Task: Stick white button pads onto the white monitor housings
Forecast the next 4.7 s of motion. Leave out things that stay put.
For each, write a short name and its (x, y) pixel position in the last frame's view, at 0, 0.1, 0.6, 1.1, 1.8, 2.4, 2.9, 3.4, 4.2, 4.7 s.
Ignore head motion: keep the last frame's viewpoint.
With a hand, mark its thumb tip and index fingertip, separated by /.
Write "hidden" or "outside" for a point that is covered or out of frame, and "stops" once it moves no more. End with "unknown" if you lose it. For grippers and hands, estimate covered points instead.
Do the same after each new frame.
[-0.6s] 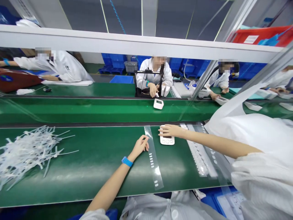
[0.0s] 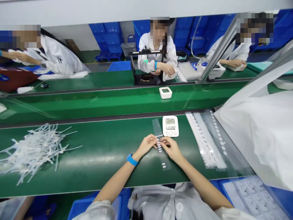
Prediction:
left hand: (158, 139)/(156, 140) (159, 140)/(157, 141) (159, 141)/(158, 142) (157, 137)/(155, 140) (159, 134)/(157, 137) (154, 133)/(153, 136) (154, 133)/(153, 136) (154, 133)/(153, 136) (154, 133)/(153, 135) (160, 137)/(158, 139)
right hand: (160, 143)/(160, 141) (161, 142)/(160, 141) (162, 140)/(160, 141) (163, 143)/(160, 143) (177, 134)/(177, 135) (171, 133)/(173, 135) (172, 134)/(172, 135) (172, 133)/(172, 135) (172, 133)/(173, 133) (163, 141)/(160, 141)

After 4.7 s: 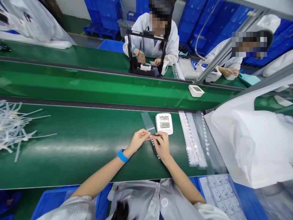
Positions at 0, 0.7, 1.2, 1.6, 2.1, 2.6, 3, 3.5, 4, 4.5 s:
white monitor housing: (164, 123) (164, 123) (164, 123) (164, 123) (164, 123) (164, 123) (164, 123) (164, 122) (168, 86) (166, 66)
clear strip of button pads: (152, 136) (151, 137) (151, 139) (150, 136) (151, 136) (151, 136) (151, 136) (156, 137) (143, 129) (140, 126)
left hand: (151, 134)/(149, 135) (151, 134)/(149, 135) (151, 134)/(149, 136) (149, 131)/(147, 133) (149, 131)/(147, 133) (149, 131)/(147, 133) (149, 131)/(147, 133) (155, 130)/(152, 133) (140, 122)/(139, 126) (138, 121)/(138, 125)
right hand: (154, 138)/(151, 137) (153, 136)/(152, 136) (153, 137)/(151, 138) (169, 131)/(169, 132) (170, 130)/(171, 131) (170, 129)/(171, 131) (172, 128)/(174, 128) (172, 129)/(169, 125) (173, 91)/(174, 89) (165, 65)/(166, 64)

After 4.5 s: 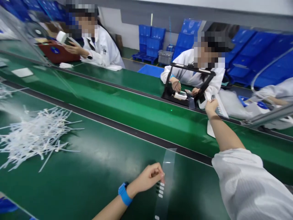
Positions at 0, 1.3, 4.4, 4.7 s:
white monitor housing: (206, 100) (192, 102) stops
clear strip of button pads: (165, 182) (168, 194) (170, 203) (170, 203)
left hand: (165, 174)/(162, 177) (167, 184)/(161, 181) outside (182, 219)/outside
right hand: (206, 99)/(207, 98) (174, 196)/(173, 182) (152, 216)/outside unknown

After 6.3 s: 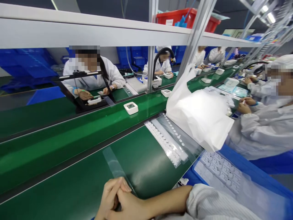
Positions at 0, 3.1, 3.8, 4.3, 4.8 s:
left hand: (123, 179)/(126, 195) (142, 187)/(141, 184) (122, 204)/(123, 191) outside outside
right hand: outside/(106, 200) (130, 205)/(135, 204) (129, 196)/(121, 185) (129, 196)/(122, 185) (130, 196)/(124, 182)

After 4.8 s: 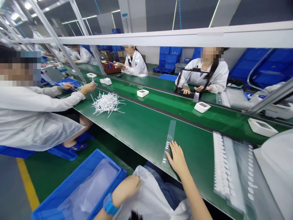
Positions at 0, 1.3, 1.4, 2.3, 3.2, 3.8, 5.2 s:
clear strip of button pads: (169, 142) (169, 142) (169, 142) (196, 146) (176, 139) (172, 138) (163, 137)
white monitor housing: (143, 93) (149, 93) (149, 93) (180, 138) stops
left hand: (144, 179)/(146, 183) (152, 96)/(143, 92) (152, 96)/(144, 92) (173, 132)/(178, 124) (181, 144)/(183, 147) (174, 142)/(176, 146) (161, 136)/(163, 140)

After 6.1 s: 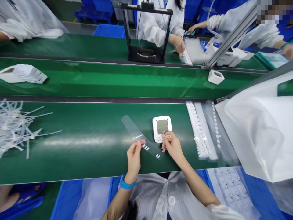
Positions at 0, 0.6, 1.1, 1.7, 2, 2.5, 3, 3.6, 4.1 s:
left hand: (140, 142)/(143, 143) (140, 142)/(144, 143) (143, 142)/(146, 143) (146, 144)/(147, 143) (144, 143)/(146, 142) stops
right hand: (162, 136)/(163, 138) (161, 136)/(163, 138) (159, 138)/(161, 139) (150, 147)/(148, 148) (153, 148)/(153, 150) (170, 136)/(171, 139) (170, 136)/(171, 140) (169, 136)/(171, 141) (173, 135)/(175, 136)

